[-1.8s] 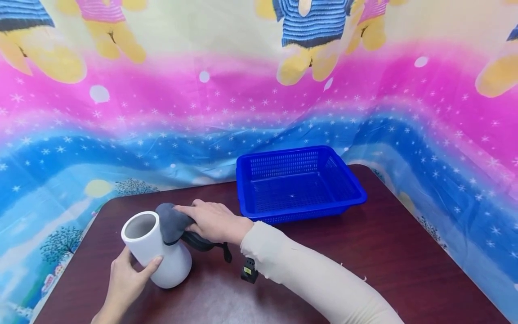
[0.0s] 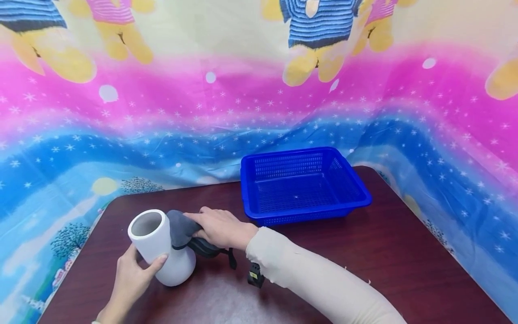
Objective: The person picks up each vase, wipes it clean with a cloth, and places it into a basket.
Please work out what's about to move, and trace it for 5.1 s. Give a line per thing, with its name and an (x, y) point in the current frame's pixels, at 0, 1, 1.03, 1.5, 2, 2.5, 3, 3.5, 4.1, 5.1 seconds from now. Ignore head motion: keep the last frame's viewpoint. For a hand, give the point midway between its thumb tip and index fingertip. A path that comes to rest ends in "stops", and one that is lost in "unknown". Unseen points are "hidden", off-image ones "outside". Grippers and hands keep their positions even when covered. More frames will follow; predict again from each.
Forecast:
dark gray cloth: (189, 232) (190, 235) (191, 236) (196, 243) (198, 246) (202, 252) (203, 253) (206, 255) stops
right hand: (186, 228) (190, 231) (191, 231) (196, 238) (198, 242) (203, 247) (204, 250) stops

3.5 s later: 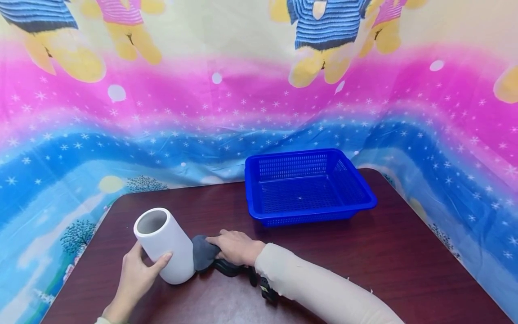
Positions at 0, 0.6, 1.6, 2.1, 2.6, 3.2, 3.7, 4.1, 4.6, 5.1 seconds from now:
dark gray cloth: (210, 255) (210, 255) (211, 255) (210, 256) (210, 255) (210, 256) (210, 255) (210, 251) (211, 241) (207, 233)
right hand: (212, 251) (212, 252) (212, 252) (211, 252) (211, 252) (212, 252) (212, 251) (212, 247) (213, 234) (208, 227)

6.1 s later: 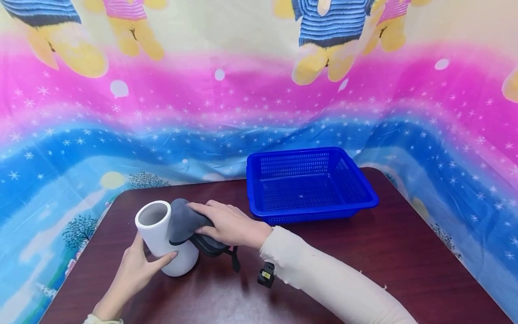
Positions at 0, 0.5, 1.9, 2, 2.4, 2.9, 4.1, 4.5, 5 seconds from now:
dark gray cloth: (193, 225) (191, 227) (196, 235) (196, 236) (196, 237) (200, 242) (204, 247) (205, 250) (208, 253)
right hand: (193, 219) (192, 222) (198, 231) (198, 232) (198, 233) (202, 238) (206, 243) (207, 245) (211, 251)

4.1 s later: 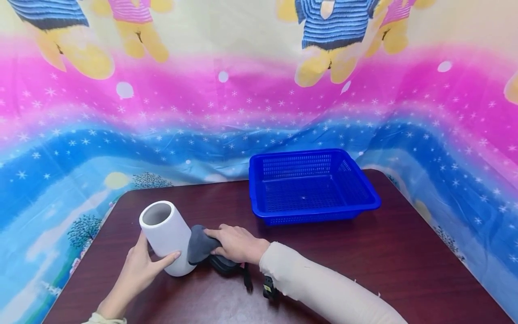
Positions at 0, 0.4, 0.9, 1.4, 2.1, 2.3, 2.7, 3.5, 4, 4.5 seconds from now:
dark gray cloth: (206, 248) (208, 250) (210, 253) (211, 254) (211, 250) (212, 249) (212, 241) (201, 226) (193, 222) (192, 223)
right hand: (209, 243) (210, 246) (213, 251) (214, 252) (215, 245) (215, 244) (213, 236) (202, 221) (194, 217) (193, 218)

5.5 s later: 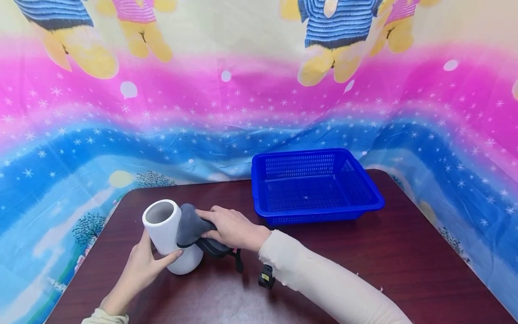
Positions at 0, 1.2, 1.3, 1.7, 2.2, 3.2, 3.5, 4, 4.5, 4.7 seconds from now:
dark gray cloth: (198, 229) (204, 239) (205, 241) (206, 242) (207, 245) (212, 252) stops
right hand: (199, 225) (205, 235) (207, 238) (207, 240) (208, 241) (215, 251) stops

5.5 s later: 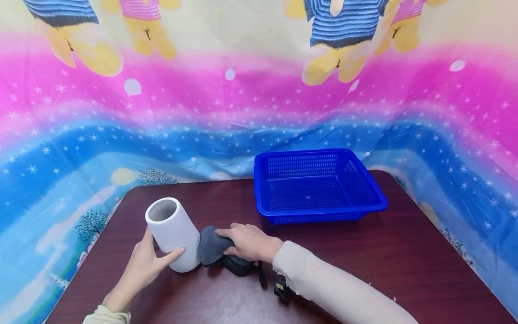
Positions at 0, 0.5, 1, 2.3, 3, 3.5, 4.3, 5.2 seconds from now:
dark gray cloth: (218, 248) (220, 240) (216, 234) (194, 219) (196, 223) (197, 226) (199, 230) (202, 235)
right hand: (220, 245) (221, 237) (218, 230) (196, 215) (197, 220) (199, 224) (199, 227) (203, 232)

